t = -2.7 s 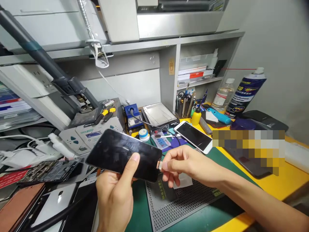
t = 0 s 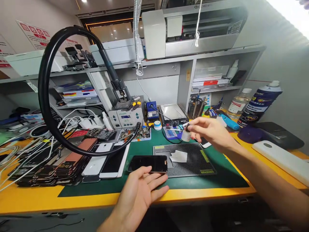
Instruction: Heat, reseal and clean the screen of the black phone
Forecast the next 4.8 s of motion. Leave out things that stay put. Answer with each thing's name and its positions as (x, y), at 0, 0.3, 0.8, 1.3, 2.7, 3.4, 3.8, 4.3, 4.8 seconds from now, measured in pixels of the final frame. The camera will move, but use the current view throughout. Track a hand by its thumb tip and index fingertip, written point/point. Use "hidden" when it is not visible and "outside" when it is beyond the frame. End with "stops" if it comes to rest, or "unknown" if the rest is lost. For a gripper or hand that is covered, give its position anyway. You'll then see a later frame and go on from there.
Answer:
small glass bottle: (186, 135) (164, 146) (157, 139) hidden hidden hidden hidden hidden hidden
black bottle cap with brush: (187, 128) (165, 139) (159, 135) (158, 136) stops
left hand: (152, 166)/(152, 168) (151, 173)/(156, 173) (163, 141)/(162, 138) (162, 139)/(162, 139) (160, 141)/(158, 137) stops
right hand: (186, 127)/(189, 128) (163, 140)/(165, 141) (159, 135)/(160, 136) (158, 133)/(164, 140) (156, 135)/(156, 134) stops

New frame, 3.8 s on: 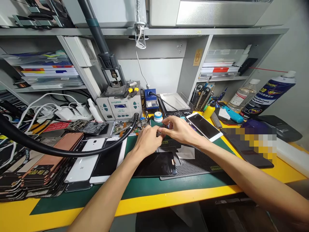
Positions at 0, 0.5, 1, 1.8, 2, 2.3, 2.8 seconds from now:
black bottle cap with brush: (160, 131) (159, 130) (160, 130) (163, 122) (163, 122) (164, 121) (176, 124)
left hand: (163, 135)/(160, 131) (162, 134)/(159, 131) (163, 134)/(160, 130) (162, 134)/(158, 129) (162, 134)/(158, 130) (158, 133)/(155, 127) (142, 177)/(150, 153)
right hand: (161, 128)/(162, 127) (161, 127)/(163, 129) (161, 128)/(161, 128) (163, 123)/(161, 123) (163, 123)/(162, 121) (164, 122)/(163, 121) (176, 123)/(172, 123)

